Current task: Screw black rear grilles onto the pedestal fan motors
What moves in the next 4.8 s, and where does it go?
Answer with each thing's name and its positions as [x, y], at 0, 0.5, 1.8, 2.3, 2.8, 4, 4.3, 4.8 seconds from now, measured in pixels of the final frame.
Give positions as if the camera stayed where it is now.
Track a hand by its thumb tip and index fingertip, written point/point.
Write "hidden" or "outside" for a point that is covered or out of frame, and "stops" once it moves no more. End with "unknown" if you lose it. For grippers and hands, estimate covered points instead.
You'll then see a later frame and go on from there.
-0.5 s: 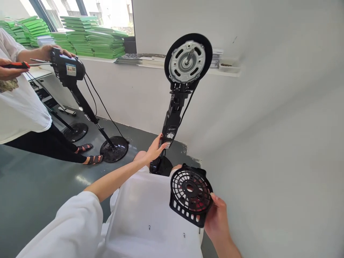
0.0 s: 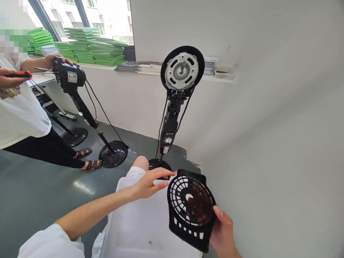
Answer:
black plastic rear grille: [191, 208] [192, 210] [175, 187] [192, 80] [194, 63] [193, 66] [190, 69] [189, 69]
red and black screwdriver: [201, 212] hidden hidden [238, 121] [226, 100] hidden hidden hidden
left hand: [166, 179]/[174, 173] [165, 187]/[175, 171] [167, 186]/[168, 175] [173, 74]/[165, 58] [177, 45]/[174, 44] [171, 49]/[178, 37] [176, 61]/[174, 42] [173, 57]/[178, 45]
right hand: [210, 200]/[197, 204] [206, 214]/[191, 191] [191, 173]/[184, 164] [208, 70]/[210, 68] [206, 45]/[209, 56] [201, 67]/[211, 58] [205, 61]/[206, 59] [205, 56]/[202, 56]

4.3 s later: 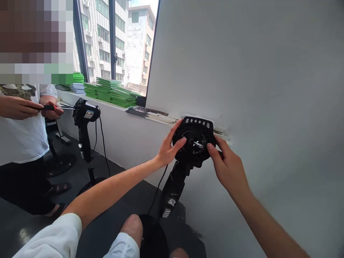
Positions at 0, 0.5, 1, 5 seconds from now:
left hand: [184, 136]/[182, 119] [182, 132]/[185, 121] [190, 137]/[182, 119] [179, 131]/[174, 119]
right hand: [208, 142]/[206, 135] [208, 138]/[203, 132] [206, 146]/[205, 134] [218, 156]/[218, 157]

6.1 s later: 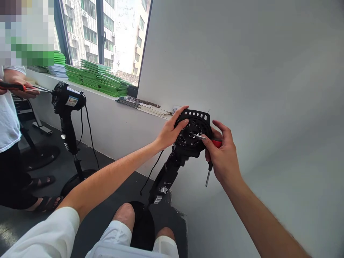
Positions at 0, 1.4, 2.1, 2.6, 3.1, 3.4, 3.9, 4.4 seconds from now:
red and black screwdriver: [212, 154] [261, 138] [235, 132] [235, 134] [233, 132] [230, 134] [231, 127] [228, 125]
left hand: [187, 119]/[189, 107] [198, 133]/[199, 136] [201, 134]/[202, 136] [200, 134]/[201, 136] [202, 133]/[202, 133] [200, 132]/[200, 133] [196, 131]/[198, 131] [196, 131]/[198, 131]
right hand: [201, 134]/[209, 122] [303, 104]/[299, 136] [278, 90]/[265, 139] [280, 101]/[261, 143] [226, 131]/[227, 124] [223, 128]/[246, 137] [226, 124]/[251, 133] [226, 125]/[244, 125]

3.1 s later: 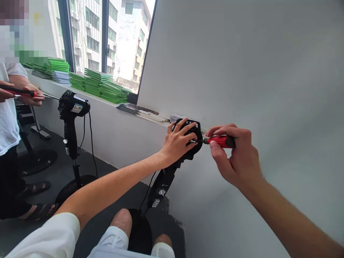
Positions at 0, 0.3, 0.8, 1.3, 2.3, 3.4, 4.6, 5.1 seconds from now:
red and black screwdriver: [216, 141] [215, 142] [216, 136] [214, 134] [215, 138] [220, 138] [214, 137] [209, 138]
left hand: [195, 140]/[195, 140] [194, 139]/[194, 140] [190, 139]/[192, 138] [190, 139]/[192, 138] [190, 139]/[193, 139] [181, 143]/[173, 116] [186, 145]/[175, 116] [185, 145]/[174, 116]
right hand: [211, 140]/[212, 135] [209, 137]/[227, 145] [211, 134]/[232, 142] [212, 135]/[228, 135] [207, 138]/[214, 130] [212, 134]/[226, 137] [204, 132]/[226, 139] [201, 140]/[214, 140]

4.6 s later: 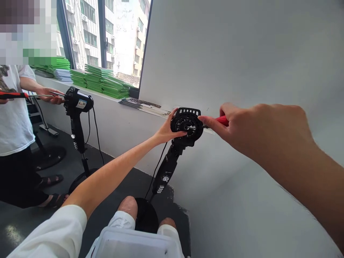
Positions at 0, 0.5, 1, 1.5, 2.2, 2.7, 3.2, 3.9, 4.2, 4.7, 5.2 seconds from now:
red and black screwdriver: [216, 122] [211, 124] [211, 124] [217, 121] [218, 121] [215, 125] [219, 123] [218, 125] [221, 120] [219, 120] [225, 122]
right hand: [206, 118]/[227, 124] [203, 126]/[216, 125] [207, 123]/[214, 121] [213, 122]/[218, 115] [218, 122]/[220, 117] [214, 127]/[217, 121] [217, 123]/[221, 118] [215, 124]/[226, 124] [217, 118]/[238, 123] [217, 120]/[232, 123] [221, 119]/[238, 125]

